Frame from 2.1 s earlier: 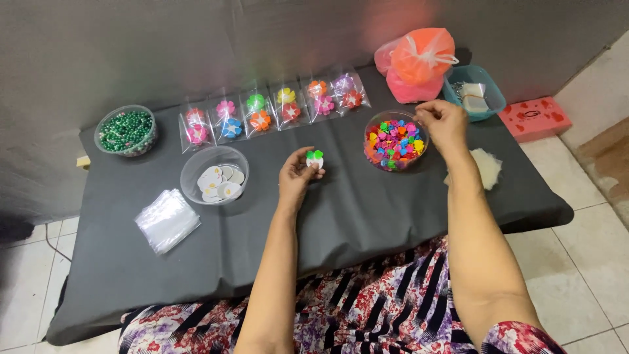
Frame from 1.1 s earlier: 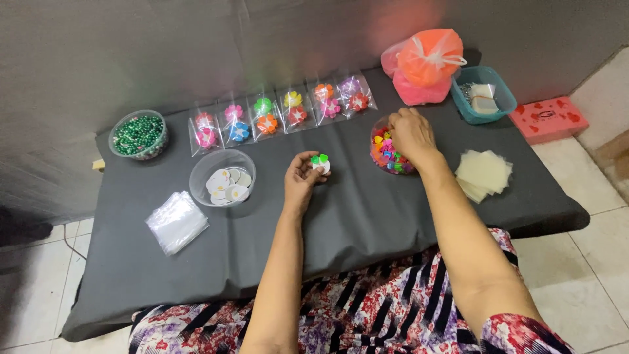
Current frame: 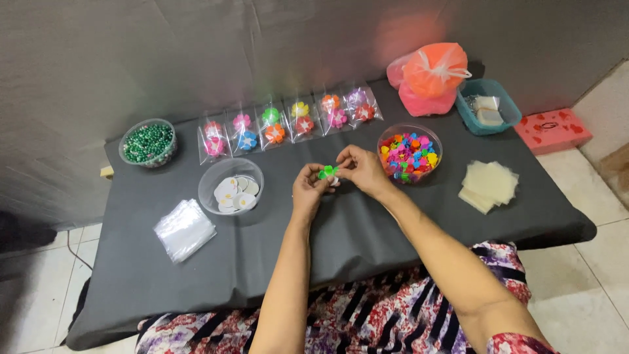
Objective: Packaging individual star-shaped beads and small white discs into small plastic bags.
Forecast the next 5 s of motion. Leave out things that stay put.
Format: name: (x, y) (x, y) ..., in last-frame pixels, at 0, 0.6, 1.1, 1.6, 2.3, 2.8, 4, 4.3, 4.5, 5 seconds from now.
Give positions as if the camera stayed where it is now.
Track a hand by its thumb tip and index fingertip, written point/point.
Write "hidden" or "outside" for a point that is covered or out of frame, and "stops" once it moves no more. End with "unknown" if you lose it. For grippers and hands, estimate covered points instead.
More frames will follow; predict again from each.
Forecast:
small green petal piece: hidden hidden hidden hidden (404, 133) (346, 171) (336, 173) (337, 170) stops
right hand: (338, 176)/(339, 161) (339, 175)/(339, 164) (373, 155)/(372, 150) (405, 166)/(404, 164) (408, 135)/(406, 124) (347, 173)/(347, 157) (340, 171)/(344, 163) (402, 137)/(401, 134) (440, 136)/(436, 133) (425, 151)/(424, 151)

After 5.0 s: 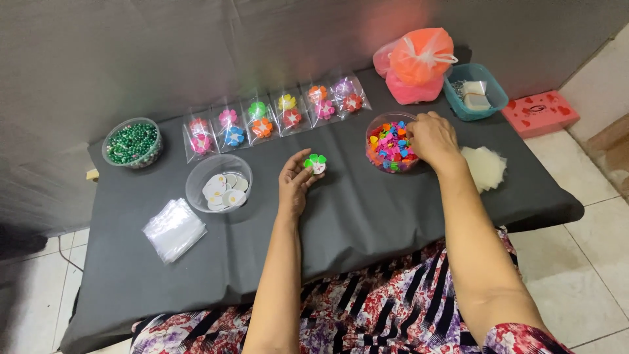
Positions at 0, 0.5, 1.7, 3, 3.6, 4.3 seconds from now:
small green petal piece: hidden (352, 141) (327, 165) (321, 173) stops
right hand: (414, 139)/(412, 140) (362, 147)/(359, 142) (334, 166)/(333, 155) (328, 166)/(331, 158) (368, 134)/(367, 133) (407, 137)/(400, 139)

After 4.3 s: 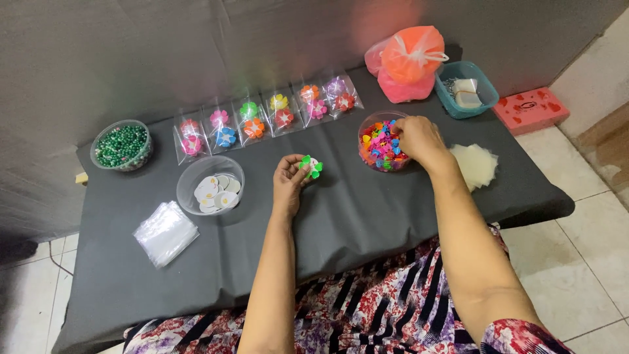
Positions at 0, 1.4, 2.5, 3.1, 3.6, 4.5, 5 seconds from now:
white disc with green petal pieces: (311, 167) (312, 166) (313, 167) (316, 165) (318, 165) (319, 166) (324, 172)
small green petal piece: hidden hidden (377, 124) (333, 156) (329, 161) (326, 164) hidden
left hand: (308, 164)/(302, 156) (309, 164)/(304, 156) (311, 164)/(307, 154) (317, 169)/(311, 152) (319, 169)/(312, 154) stops
right hand: (401, 135)/(394, 137) (402, 131)/(404, 132) (379, 125)/(379, 117) (336, 163)/(332, 153) (333, 161)/(335, 149) (328, 163)/(331, 155) (332, 166)/(331, 156)

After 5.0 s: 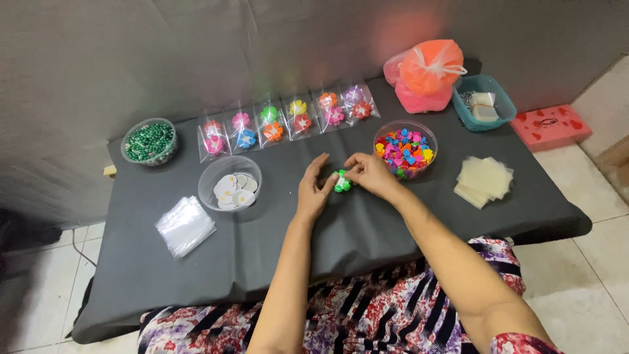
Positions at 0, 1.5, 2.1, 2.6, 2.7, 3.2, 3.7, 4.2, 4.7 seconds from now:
white disc with green petal pieces: (340, 181) (338, 179) (338, 179) (338, 179) (338, 179) (338, 179) (338, 179) (339, 180) (311, 193)
small clear plastic bag: (186, 226) (154, 210) (311, 185) (310, 222) (311, 221) (308, 229) (310, 230) (303, 228) (310, 225)
left hand: (338, 175)/(328, 155) (148, 215)/(131, 204) (293, 190)/(292, 182) (305, 214)/(301, 191) (303, 212)/(297, 187) (306, 211)/(304, 212) (307, 213)/(308, 213) (301, 211)/(305, 210) (308, 212)/(311, 210)
right hand: (348, 175)/(347, 166) (349, 173)/(348, 163) (319, 182)/(323, 178) (311, 207)/(309, 195) (315, 201)/(318, 196) (316, 209)/(321, 211) (322, 206)/(321, 205) (337, 185)/(341, 171) (313, 198)/(312, 183)

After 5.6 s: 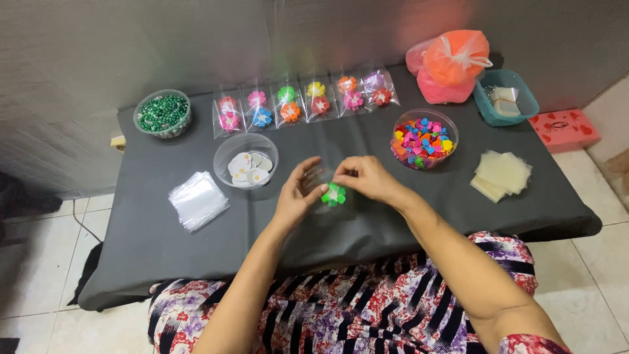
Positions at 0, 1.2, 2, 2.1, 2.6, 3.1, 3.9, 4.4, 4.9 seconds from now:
white disc with green petal pieces: (333, 195) (273, 143) (229, 102) (224, 101) stops
small clear plastic bag: (330, 193) (268, 144) (227, 101) (223, 102) (224, 103) (223, 104) (225, 94) stops
left hand: (328, 188)/(319, 159) (269, 146)/(260, 135) (224, 108)/(210, 104) (219, 107)/(204, 104) (216, 107)/(203, 106) (207, 98)/(197, 99) (242, 163)/(242, 159) (229, 169)/(224, 154) (279, 132)/(281, 131)
right hand: (336, 185)/(337, 183) (340, 174)/(343, 162) (339, 181)/(341, 167) (339, 181)/(340, 167) (338, 180)/(339, 167) (338, 181)/(340, 168) (340, 176)/(343, 163) (345, 184)/(343, 175) (428, 126)/(426, 124)

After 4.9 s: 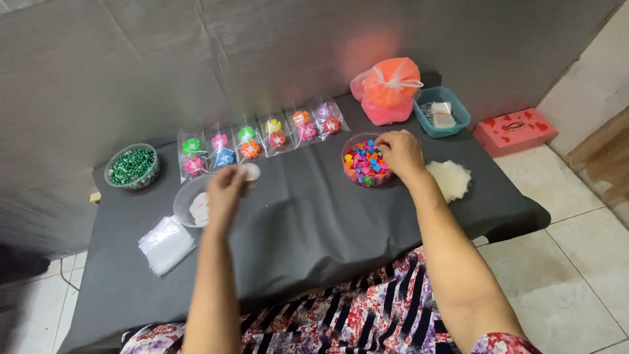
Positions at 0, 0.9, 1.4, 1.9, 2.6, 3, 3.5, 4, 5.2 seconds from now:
small white disc: (250, 172) (308, 177) (316, 184) (321, 188) (316, 183) (315, 182) (315, 180) (316, 181) (319, 185)
small blue petal piece: hidden hidden (329, 172) (325, 178) (316, 175) (312, 174) (312, 174) (313, 174) (317, 178)
small blue petal piece: hidden hidden hidden hidden hidden hidden (359, 148) (327, 172) (323, 180)
left hand: (243, 171)/(245, 170) (305, 180)/(306, 172) (313, 185)/(313, 176) (318, 188)/(318, 180) (315, 186)/(312, 171) (314, 185)/(311, 171) (314, 184)/(314, 179) (314, 184)/(315, 182) (318, 185)/(319, 188)
right hand: (379, 148)/(377, 146) (377, 139)/(374, 135) (328, 175)/(328, 165) (327, 180)/(323, 164) (361, 154)/(358, 152) (375, 160)/(380, 163) (364, 151)/(365, 149) (329, 176)/(329, 169) (329, 183)/(325, 167)

